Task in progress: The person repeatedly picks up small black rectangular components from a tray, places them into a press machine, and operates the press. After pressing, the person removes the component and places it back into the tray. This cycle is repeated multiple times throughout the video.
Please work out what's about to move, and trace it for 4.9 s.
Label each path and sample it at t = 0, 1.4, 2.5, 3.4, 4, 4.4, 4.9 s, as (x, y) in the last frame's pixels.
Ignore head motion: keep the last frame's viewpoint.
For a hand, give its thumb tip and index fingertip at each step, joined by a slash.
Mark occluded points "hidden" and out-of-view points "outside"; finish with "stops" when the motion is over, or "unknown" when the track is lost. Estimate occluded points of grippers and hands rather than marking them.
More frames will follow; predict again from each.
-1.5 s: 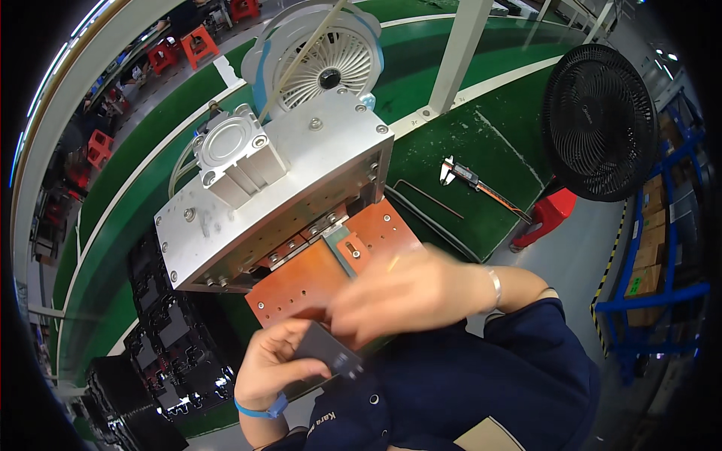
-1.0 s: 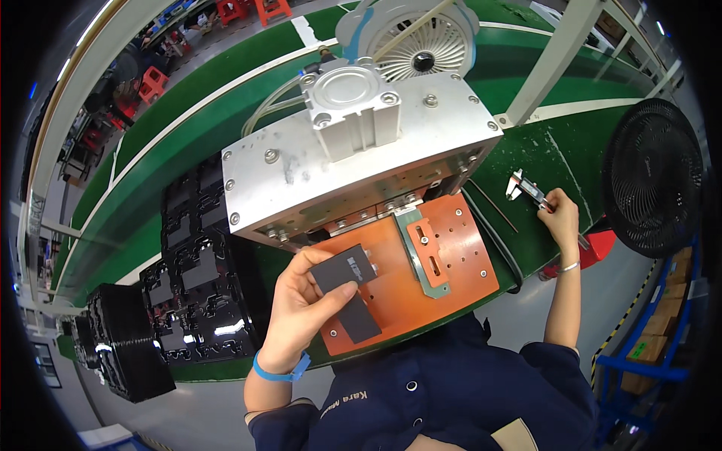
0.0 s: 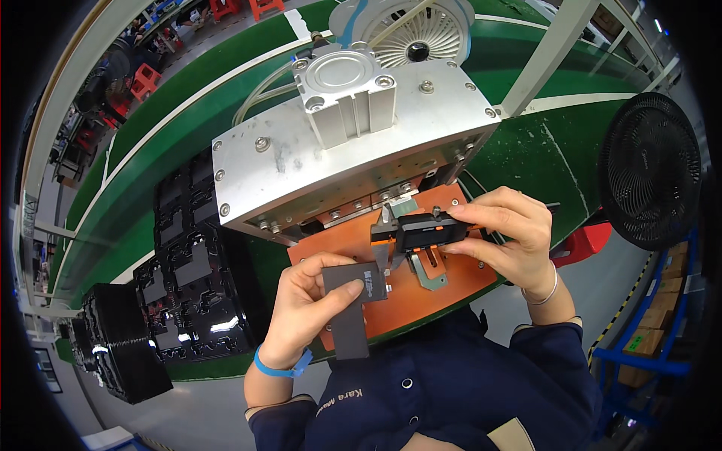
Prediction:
digital caliper: (429, 232) (425, 245) (532, 180) (523, 186) stops
black L-shaped component: (350, 298) (347, 294) (216, 322) (212, 326) stops
black L-shaped component: (168, 337) (168, 337) (168, 337) (161, 331) (359, 296) (378, 287) (378, 287)
left hand: (356, 286)/(356, 268) (352, 278)/(352, 263) (225, 331)/(208, 314) (154, 320)/(157, 334) (349, 285)/(335, 286) (367, 320)/(371, 293) (364, 323)/(378, 300)
right hand: (449, 251)/(450, 210) (445, 260)/(446, 222) (538, 191)/(544, 177) unknown

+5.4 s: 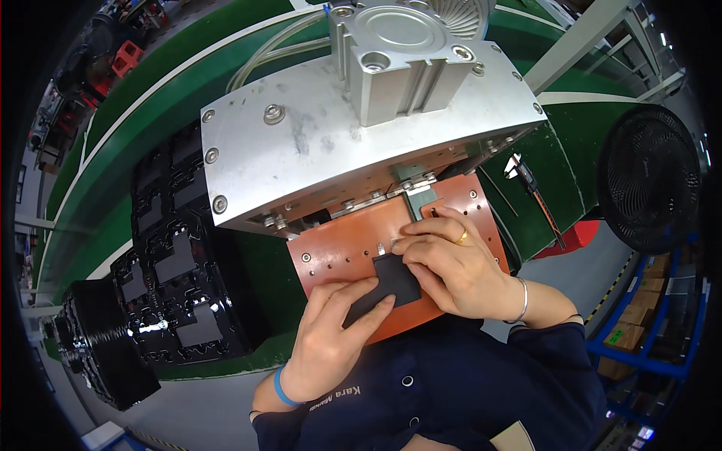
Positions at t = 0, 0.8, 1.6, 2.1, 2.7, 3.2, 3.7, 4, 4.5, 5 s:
black L-shaped component: (391, 283) (387, 234) (385, 236) (385, 236) (389, 230) (389, 230) (388, 232) (388, 233) (387, 231) (392, 258)
left hand: (365, 323)/(389, 297) (369, 275)/(381, 253) (374, 277)/(382, 251) (374, 277)/(383, 249) (373, 271)/(382, 245) (376, 272)/(382, 246) (374, 272)/(382, 246) (372, 276)/(381, 248) (370, 276)/(384, 247) (369, 301)/(388, 277)
right hand: (413, 268)/(405, 254) (430, 288)/(419, 261) (422, 304)/(409, 263) (421, 304)/(408, 261) (436, 280)/(440, 253) (437, 287)/(446, 249) (419, 298)/(415, 252) (416, 299)/(413, 252) (420, 295)/(416, 249) (407, 270)/(417, 245)

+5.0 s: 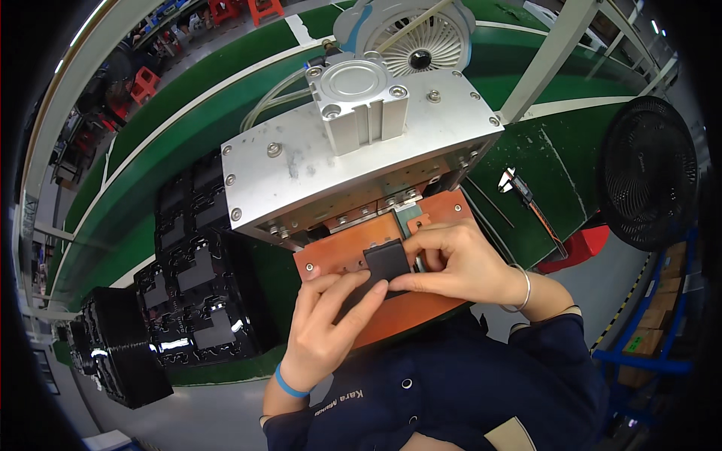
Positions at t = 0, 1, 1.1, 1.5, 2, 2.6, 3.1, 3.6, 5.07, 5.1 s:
digital caliper: (522, 192) (521, 193) (528, 193) (495, 220) (428, 240) (427, 247) (425, 253) (425, 259) (522, 174) (523, 175)
black L-shaped component: (384, 266) (357, 285) (352, 289) (354, 303) (351, 308) (351, 306) (349, 306) (348, 307) (159, 351) (159, 351)
left hand: (367, 307)/(381, 283) (360, 277)/(352, 243) (357, 274)/(356, 251) (362, 276)/(368, 267) (364, 281)/(367, 274) (360, 280)/(365, 274) (358, 278)/(364, 271) (359, 278)/(364, 271) (163, 333)/(159, 325) (161, 332)/(159, 325)
right hand: (400, 278)/(410, 256) (533, 214)/(539, 206) (539, 213)/(545, 204) (511, 240)/(517, 198) (451, 255)/(451, 216) (451, 260)/(453, 224) (449, 265)/(450, 230) (448, 269)/(449, 235) (525, 187)/(531, 174) (526, 188)/(532, 174)

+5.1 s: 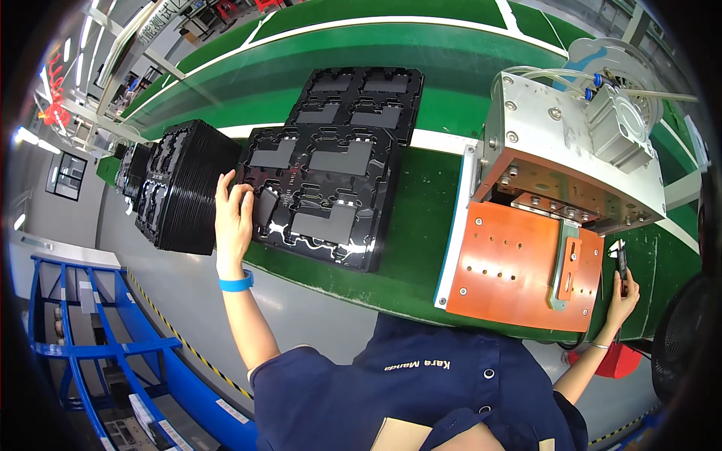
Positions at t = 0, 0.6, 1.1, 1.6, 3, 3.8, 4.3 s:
black L-shaped component: (264, 209) (266, 192) (263, 206) (261, 208) hidden (268, 207) (268, 207)
black plastic tray: (358, 101) (358, 101) (358, 101) (358, 101) (347, 90) (355, 102) (364, 100)
left hand: (249, 194)/(249, 187) (254, 168)/(248, 183) (251, 182)/(246, 196) (232, 174)/(241, 185) (281, 89)/(282, 82) (293, 107)/(284, 103) (286, 137)/(274, 144)
right hand: (618, 276)/(628, 268) (496, 448)/(444, 446) outside outside (440, 333)/(441, 324) (443, 332)/(439, 324) (353, 181)/(356, 169)

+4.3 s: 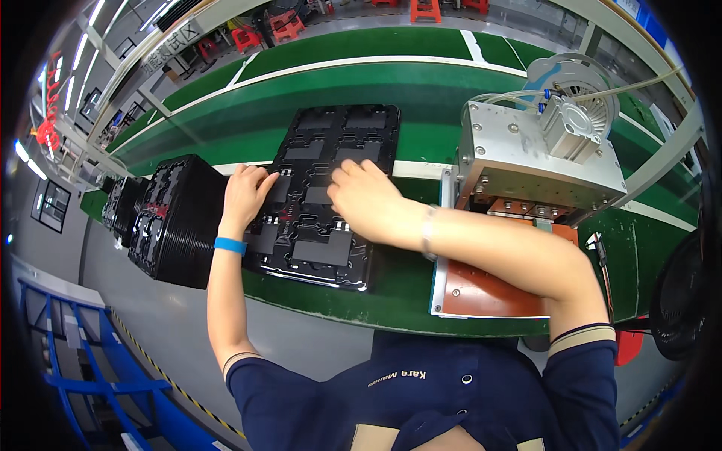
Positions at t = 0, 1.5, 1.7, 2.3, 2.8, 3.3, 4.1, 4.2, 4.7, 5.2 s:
black L-shaped component: (325, 193) (507, 258) (506, 263) (507, 259) (508, 260) (517, 239) (518, 252) (520, 254) (516, 259) (516, 260)
black L-shaped component: (276, 189) (294, 211) stops
left hand: (274, 177)/(262, 184) (467, 300)/(483, 275) (467, 298)/(485, 282) (466, 304)/(488, 286) (459, 304)/(489, 286) (471, 280)/(500, 261) (467, 293)/(496, 274) (466, 298)/(495, 279) (466, 301)/(492, 284) (466, 305)/(493, 285)
right hand: (340, 213)/(342, 202) (521, 268)/(520, 254) (513, 272)/(508, 255) (508, 273)/(508, 248) (518, 270)/(516, 256) (525, 276)/(533, 261) (532, 277)/(540, 266) (520, 280)/(525, 263) (516, 275)/(520, 249) (511, 276)/(515, 246)

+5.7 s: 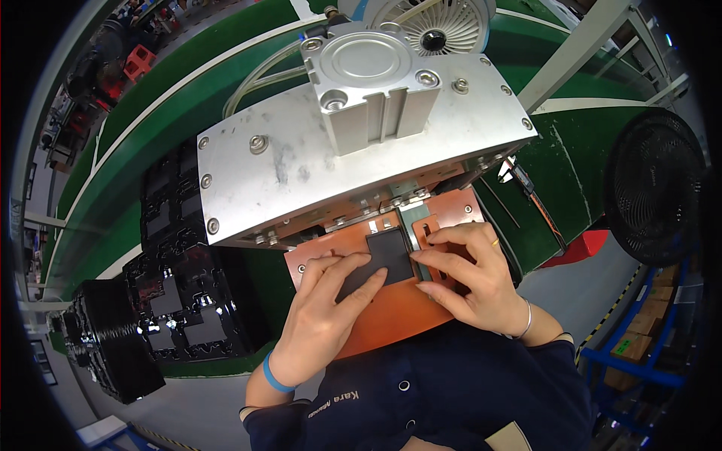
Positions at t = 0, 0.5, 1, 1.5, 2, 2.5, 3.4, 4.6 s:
digital caliper: (522, 179) (522, 179) (522, 179) (522, 179) (522, 179) (522, 179) (522, 179) (450, 240)
black L-shaped component: (385, 258) (381, 245) (381, 246) (383, 261) (382, 260) (383, 245) (383, 353) (349, 310)
left hand: (353, 302)/(380, 272) (350, 292)/(376, 259) (355, 293)/(378, 263) (361, 298)/(379, 267) (361, 298)/(379, 268) (358, 297)/(380, 264) (361, 342)/(384, 299) (356, 287)/(351, 274)
right hand: (425, 288)/(422, 257) (422, 297)/(416, 268) (415, 307)/(405, 270) (413, 311)/(404, 271) (412, 310)/(404, 271) (411, 307)/(403, 267) (407, 346)/(392, 338) (471, 262)/(481, 212)

